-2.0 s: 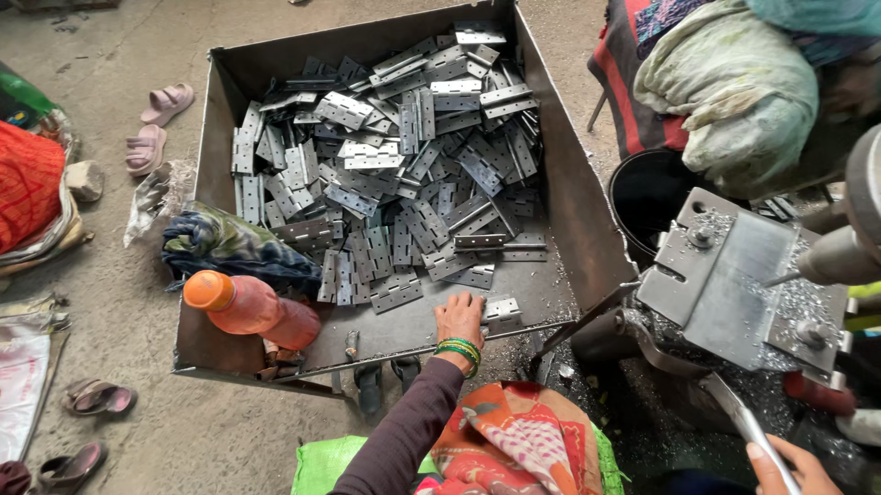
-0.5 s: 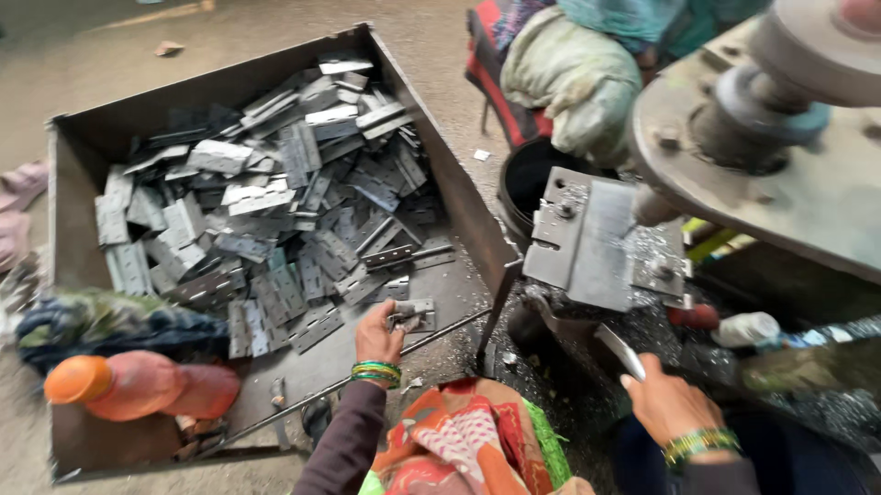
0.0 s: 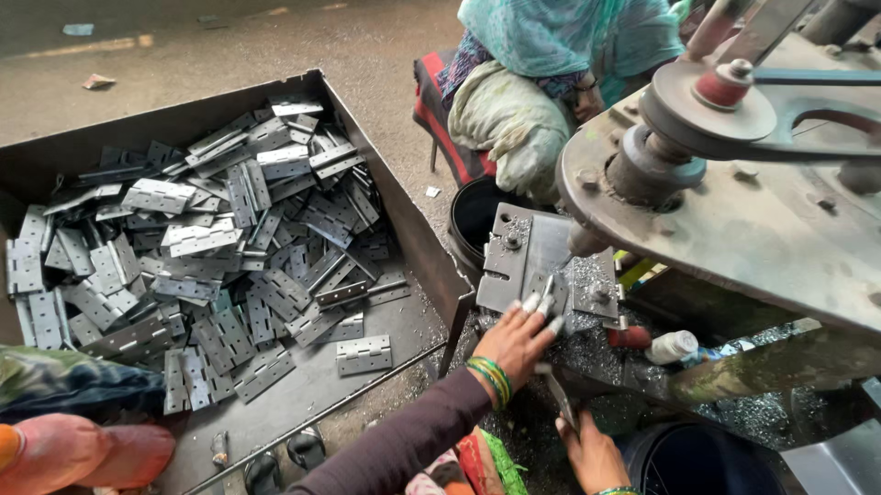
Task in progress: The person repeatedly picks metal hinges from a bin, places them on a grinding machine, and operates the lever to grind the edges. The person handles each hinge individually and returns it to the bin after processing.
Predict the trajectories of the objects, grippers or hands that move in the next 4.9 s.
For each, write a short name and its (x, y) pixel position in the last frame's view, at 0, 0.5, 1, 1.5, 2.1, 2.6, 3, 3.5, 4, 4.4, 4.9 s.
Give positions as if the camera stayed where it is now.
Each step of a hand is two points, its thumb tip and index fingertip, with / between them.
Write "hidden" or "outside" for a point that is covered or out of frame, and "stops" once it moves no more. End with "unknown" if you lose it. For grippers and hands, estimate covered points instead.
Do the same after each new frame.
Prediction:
steel butt hinge: (546, 298) (548, 289) (547, 294) (547, 291) (545, 289) (544, 277) (548, 277) (545, 262) (547, 256) (546, 248) (548, 326)
metal machine lever handle: (562, 399) (568, 395) (568, 400) (564, 403) (560, 409) (558, 408) (559, 406) (565, 401) (564, 405) (553, 415) (571, 406)
left hand: (543, 349)/(561, 315) (534, 323)/(530, 294) (526, 328)/(530, 298) (526, 326)/(530, 301) (519, 320)/(528, 295) (529, 305)/(533, 284) (530, 306)/(531, 285) (530, 289)/(532, 268) (530, 283)/(532, 266) (533, 273)/(537, 258) (533, 353)/(541, 323)
right hand: (562, 422)/(573, 415) (568, 415)/(581, 414) (568, 420)/(584, 432) (560, 418)/(577, 430) (555, 423)/(568, 425) (552, 420)/(566, 422) (557, 421)/(569, 436) (563, 419)/(580, 430) (563, 427)/(579, 439) (543, 428)/(553, 433) (564, 416)/(581, 425)

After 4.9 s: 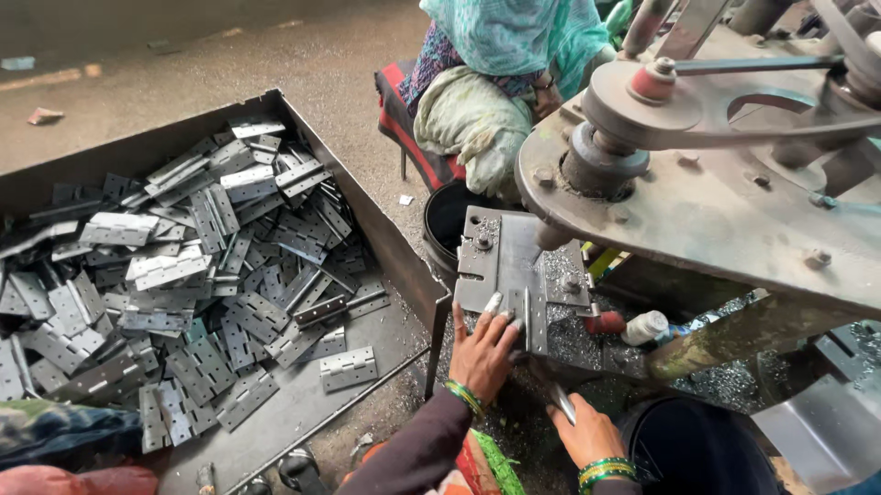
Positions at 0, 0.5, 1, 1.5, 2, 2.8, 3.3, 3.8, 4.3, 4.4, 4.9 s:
steel butt hinge: (527, 320) (527, 275) (522, 290) (527, 289) (526, 289) (522, 283) (524, 268) (522, 267) (522, 263) stops
left hand: (516, 348)/(520, 318) (547, 303)/(531, 283) (522, 328)/(510, 296) (523, 337)/(517, 299) (520, 325)/(520, 298) (502, 317)/(509, 289) (508, 302)/(511, 289) (511, 300)/(513, 284) (504, 289)/(508, 280) stops
right hand: (551, 407)/(569, 414) (554, 405)/(568, 412) (553, 405)/(571, 413) (545, 421)/(567, 432) (541, 419)/(560, 429) (544, 427)/(571, 447) (544, 420)/(566, 437) (540, 423)/(559, 444) (548, 420)/(567, 437) (545, 419)/(566, 436) (552, 417)/(568, 426)

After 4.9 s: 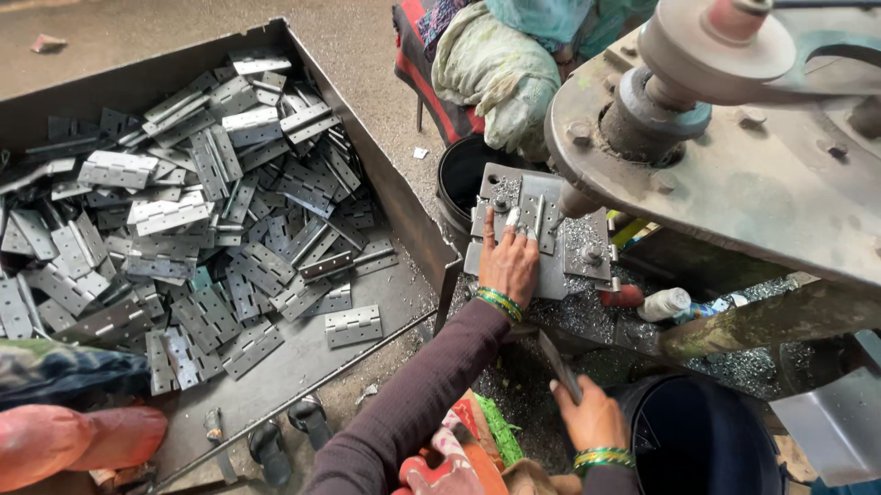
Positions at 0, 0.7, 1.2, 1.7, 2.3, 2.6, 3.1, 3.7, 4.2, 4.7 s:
steel butt hinge: (538, 223) (541, 221) (540, 215) (541, 207) (540, 206) (541, 206) (546, 180) hidden hidden hidden
metal machine lever handle: (559, 366) (554, 377) (564, 365) (568, 360) (562, 367) (553, 375) (564, 368) (574, 354) stops
left hand: (521, 250)/(524, 250) (525, 248)/(528, 248) (523, 236)/(528, 237) (528, 233)/(530, 229) (524, 240)/(528, 237) (523, 244)/(530, 234) (542, 242)/(532, 215) (365, 329)/(355, 308) (354, 331)/(336, 305) (357, 336)/(348, 324)
right hand: (556, 385)/(572, 394) (547, 393)/(565, 411) (561, 389)/(576, 400) (564, 377)/(583, 389) (558, 387)/(573, 395) (546, 390)/(564, 411) (562, 392)/(579, 405) (569, 373)/(582, 383) (568, 387)/(581, 391) (571, 384)/(584, 386)

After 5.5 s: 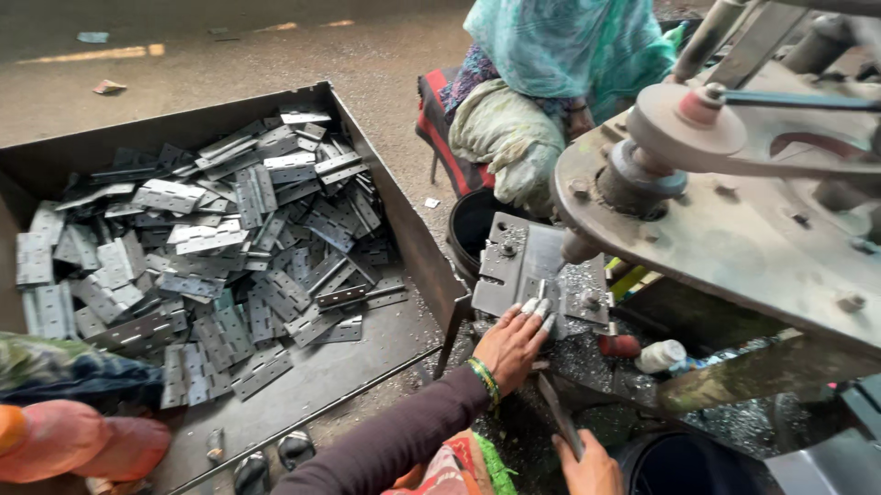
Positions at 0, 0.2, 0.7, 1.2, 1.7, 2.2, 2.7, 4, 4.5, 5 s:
steel butt hinge: (538, 302) (540, 306) (543, 292) (539, 294) (539, 296) (538, 290) (541, 278) (544, 264) (544, 251) (545, 300)
metal machine lever handle: (559, 411) (560, 417) (553, 420) (560, 412) (561, 406) (552, 418) (553, 420) (551, 423) (547, 427) (562, 418)
left hand: (535, 346)/(548, 312) (543, 334)/(536, 301) (540, 336)/(527, 302) (529, 335)/(526, 304) (522, 333)/(525, 305) (520, 326)/(527, 299) (528, 313)/(532, 291) (527, 295)/(529, 282) (532, 278)/(533, 258) (550, 338)/(532, 297)
right hand: (558, 439)/(570, 441) (555, 439)/(566, 442) (548, 432)/(568, 436) (558, 426)/(572, 440) (559, 421)/(575, 438) (544, 430)/(558, 440) (543, 427)/(560, 441) (541, 439)/(562, 455) (538, 441)/(554, 461) (553, 429)/(569, 439)

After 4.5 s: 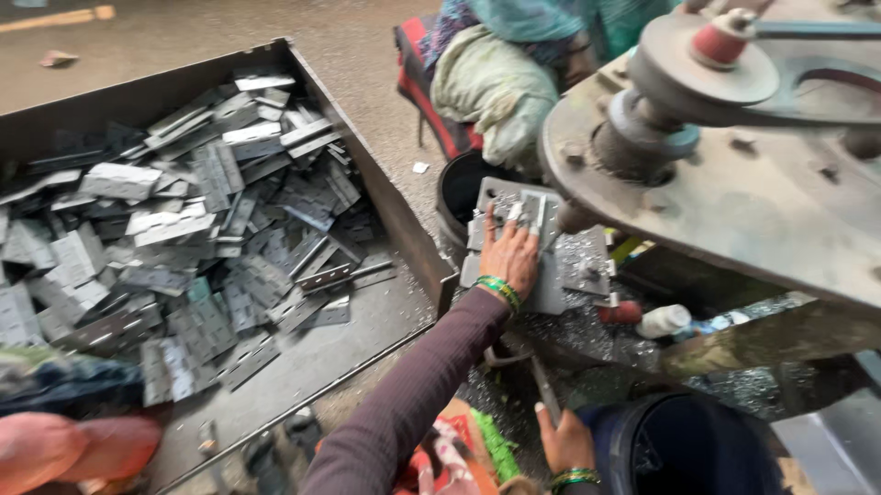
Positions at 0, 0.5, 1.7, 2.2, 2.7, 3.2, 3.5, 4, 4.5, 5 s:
steel butt hinge: (537, 220) (538, 273) (537, 271) (532, 266) (531, 264) (537, 250) (537, 251) (538, 248) (535, 249) (538, 234)
left hand: (527, 245)/(527, 224) (547, 307)/(526, 266) (531, 299)/(523, 274) (517, 306)/(516, 269) (517, 302)/(518, 275) (523, 281)/(524, 261) (520, 282)/(521, 264) (519, 284)/(522, 267) (519, 287)/(520, 272) (522, 261)/(521, 253)
right hand: (538, 405)/(554, 423) (552, 396)/(569, 403) (555, 399)/(572, 409) (540, 409)/(559, 428) (534, 406)/(551, 426) (544, 408)/(557, 431) (556, 400)/(573, 412) (548, 403)/(563, 418) (539, 406)/(557, 421) (543, 405)/(562, 412)

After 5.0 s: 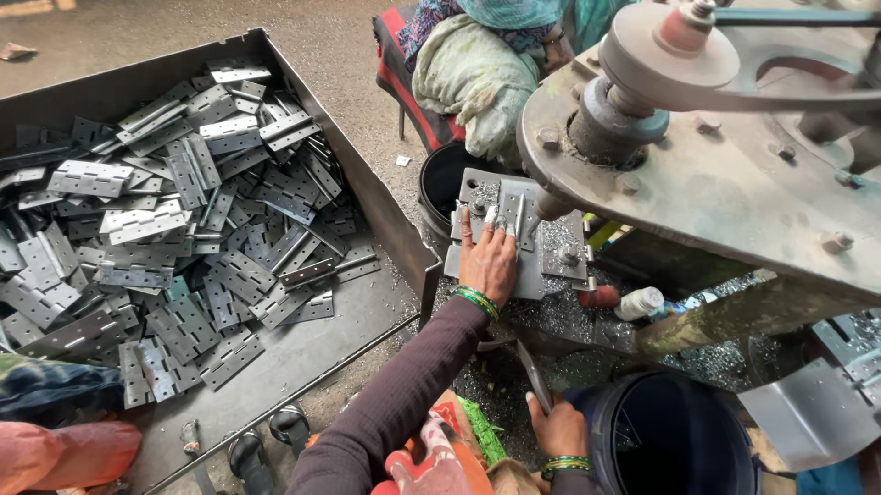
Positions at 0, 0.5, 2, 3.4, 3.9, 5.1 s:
steel butt hinge: (519, 223) (517, 223) (522, 233) (523, 212) (522, 175) hidden
metal machine lever handle: (534, 377) (543, 366) (545, 366) (536, 379) (548, 371) (553, 369)
left hand: (504, 250)/(503, 242) (502, 259)/(503, 246) (508, 257)/(510, 257) (515, 247)/(519, 227) (530, 251)/(516, 217) (343, 297)/(338, 284)
right hand: (529, 390)/(546, 396) (544, 391)/(557, 400) (541, 385)/(557, 398) (530, 394)/(543, 409) (548, 396)/(561, 401) (545, 393)/(557, 397)

